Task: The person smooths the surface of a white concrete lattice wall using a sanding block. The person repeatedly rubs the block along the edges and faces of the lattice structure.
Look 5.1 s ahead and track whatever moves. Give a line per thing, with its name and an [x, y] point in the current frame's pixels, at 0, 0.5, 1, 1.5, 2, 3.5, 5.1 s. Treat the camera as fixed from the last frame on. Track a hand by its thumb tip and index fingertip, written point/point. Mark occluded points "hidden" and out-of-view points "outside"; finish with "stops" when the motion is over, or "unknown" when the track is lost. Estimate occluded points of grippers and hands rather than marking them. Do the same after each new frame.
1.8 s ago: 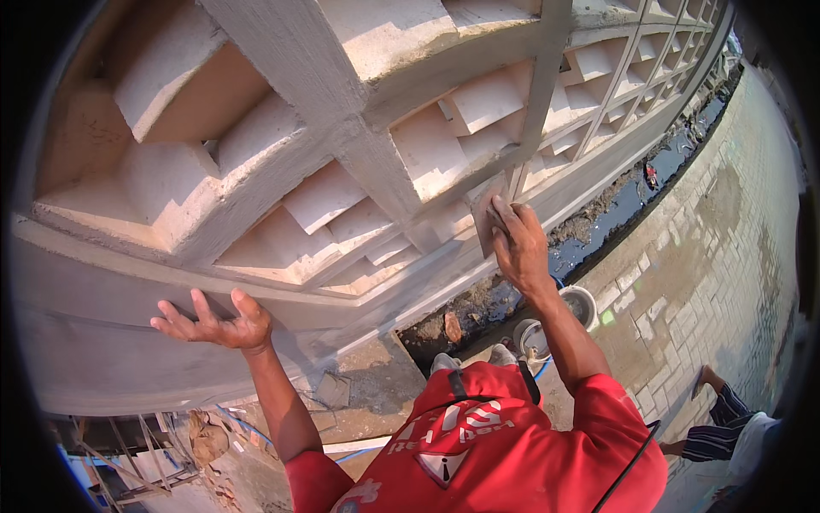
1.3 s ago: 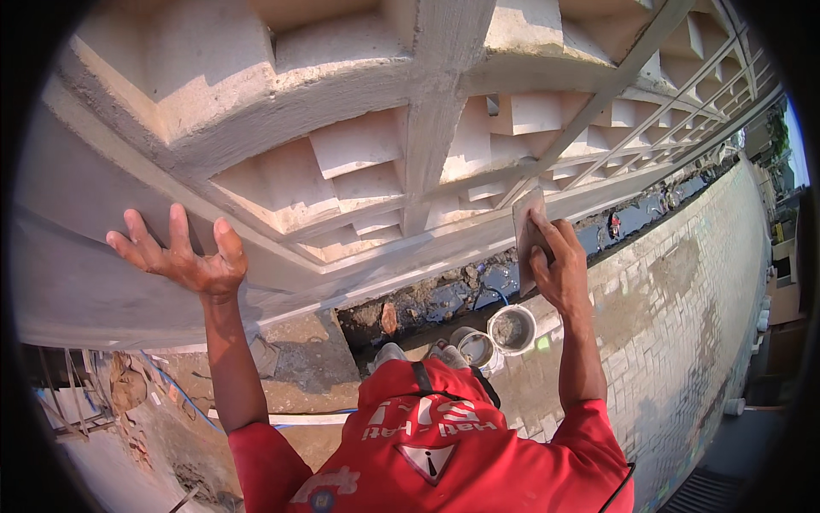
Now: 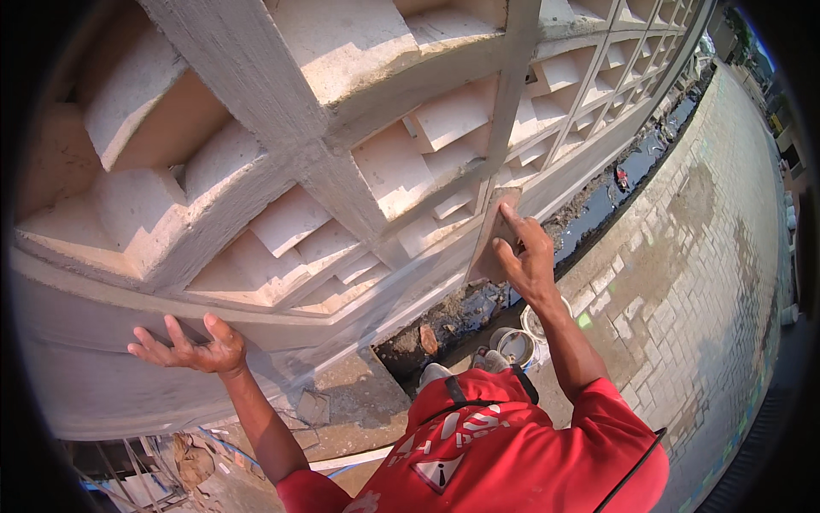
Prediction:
rectangular plastering trowel: [495, 236] [448, 206] [438, 214] [414, 235] [400, 245] [494, 229] [444, 227]
right hand: [503, 243]/[506, 205] [450, 219]/[462, 185] [441, 226]/[453, 191] [424, 242]/[434, 208] [403, 256]/[414, 222] [515, 236]/[494, 204] [453, 241]/[453, 206]

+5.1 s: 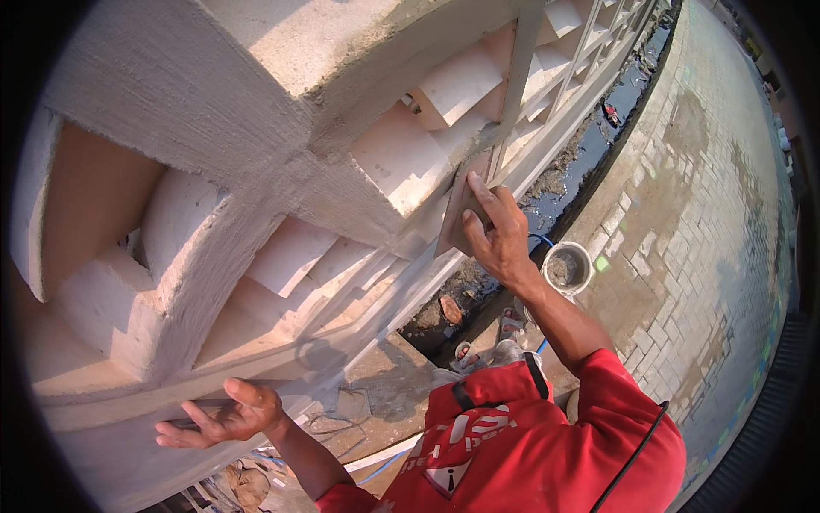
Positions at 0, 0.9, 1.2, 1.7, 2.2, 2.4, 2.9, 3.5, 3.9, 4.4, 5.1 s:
rectangular plastering trowel: [465, 205] [443, 197] [482, 197] [411, 307] [462, 221] [454, 219] [439, 246] [418, 282] [433, 286] [473, 223] [520, 176]
left hand: [219, 380]/[179, 398] [207, 377]/[160, 394] [202, 378]/[154, 411] unknown
right hand: [477, 219]/[472, 181] [448, 217]/[454, 176] [488, 205]/[494, 168] [419, 306]/[405, 261] [483, 217]/[461, 185] [476, 215]/[453, 183] [459, 238]/[437, 201] [436, 266]/[409, 235] [443, 279]/[437, 238] [483, 227]/[490, 193] [529, 184]/[534, 144]

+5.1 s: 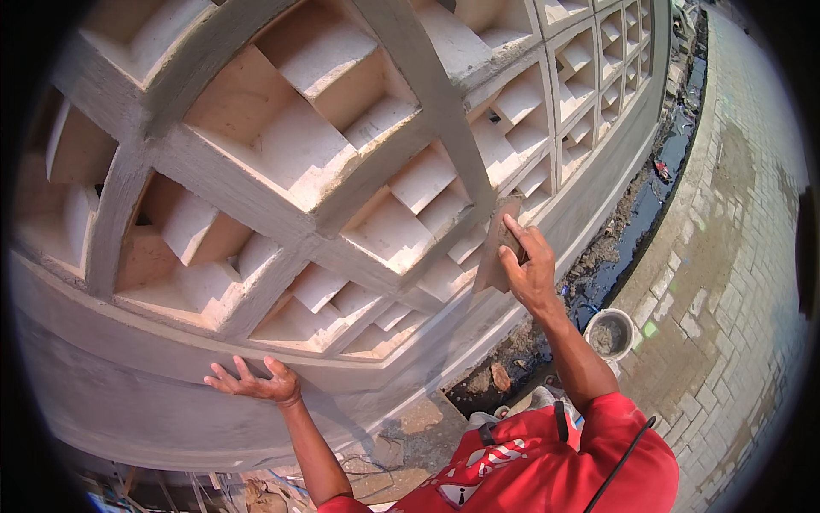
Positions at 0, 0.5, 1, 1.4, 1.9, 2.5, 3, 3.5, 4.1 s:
rectangular plastering trowel: [498, 245] [483, 202] [477, 148] [537, 158] [513, 148] [564, 180] [589, 325] [639, 411] [597, 454]
left hand: [264, 358]/[234, 356] [265, 356]/[235, 353] [266, 356]/[236, 353] [263, 359]/[233, 355] [264, 359]/[234, 356] [263, 360]/[232, 356] [261, 359]/[232, 357] [432, 417]/[423, 408] [445, 423]/[443, 417]
right hand: [507, 251]/[508, 218] [493, 216]/[477, 183] [493, 159]/[468, 123] [550, 159]/[528, 124] [524, 147]/[502, 119] [565, 166]/[540, 137] [594, 321]/[584, 306] [642, 419]/[643, 411] [603, 452]/[605, 449]

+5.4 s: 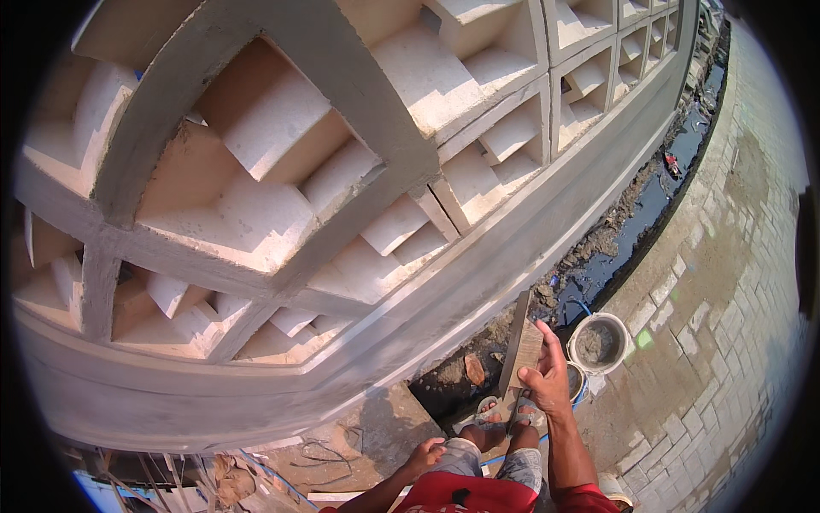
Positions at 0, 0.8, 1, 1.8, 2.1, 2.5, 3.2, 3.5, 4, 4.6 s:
rectangular plastering trowel: [521, 349] [408, 269] [492, 354] [591, 355] [587, 351] [583, 355] [554, 388] [490, 358] [456, 287] [443, 275]
left hand: [444, 449]/[443, 440] [406, 462]/[406, 455] [413, 458]/[412, 451] [465, 436]/[464, 426] [463, 433]/[461, 423] [463, 429]/[462, 420] [442, 434]/[446, 421] [238, 412]/[207, 399] [149, 370]/[108, 368] [151, 367]/[112, 362]
right hand: [519, 370]/[538, 323] [404, 299]/[436, 257] [495, 368]/[518, 330] [600, 356]/[599, 353] [597, 353]/[595, 351] [594, 353]/[591, 350] [565, 388]/[553, 373] [503, 360]/[488, 317] [467, 294]/[473, 260] [450, 281]/[465, 253]

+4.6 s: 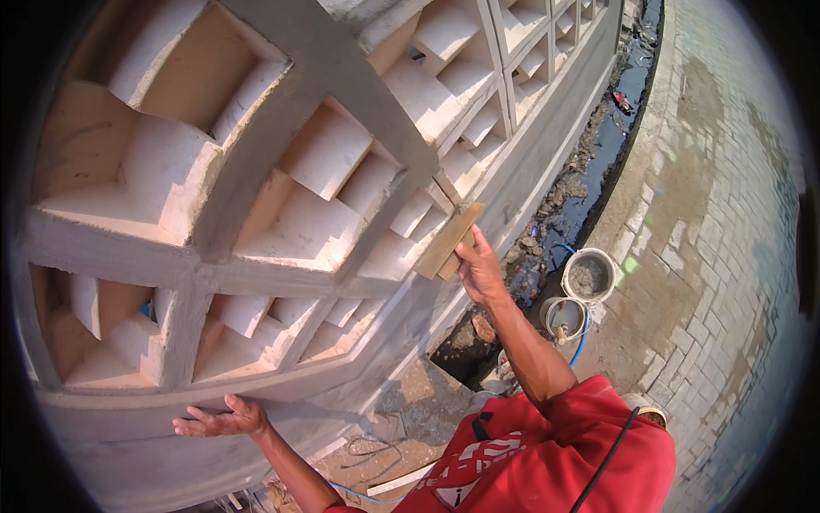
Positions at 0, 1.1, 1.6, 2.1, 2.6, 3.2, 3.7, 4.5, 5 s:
rectangular plastering trowel: [450, 241] [476, 233] [456, 268] [440, 265] [446, 266] [455, 236] [422, 220] [426, 221] [505, 227]
right hand: [458, 244]/[461, 220] [482, 223]/[471, 209] [459, 261]/[445, 240] [443, 260]/[443, 233] [449, 261]/[445, 236] [455, 234]/[457, 204] [432, 223]/[441, 190] [430, 223]/[440, 191] [513, 214]/[501, 215]

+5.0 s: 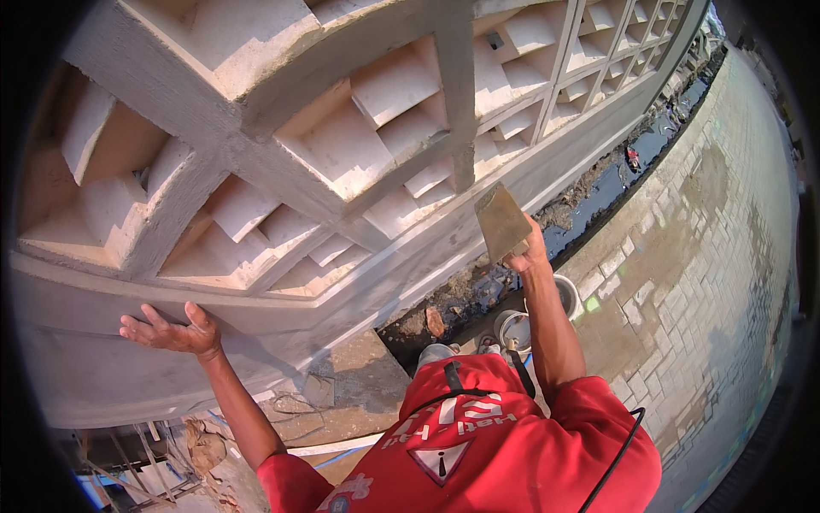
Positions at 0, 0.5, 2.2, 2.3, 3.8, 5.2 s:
rectangular plastering trowel: [504, 222] [488, 203] [496, 207] [496, 206] [440, 194] [443, 217]
right hand: [514, 213]/[503, 210] [498, 197]/[486, 192] [509, 202]/[488, 183] [509, 201]/[488, 183] [447, 200]/[460, 171] [452, 212]/[460, 183]

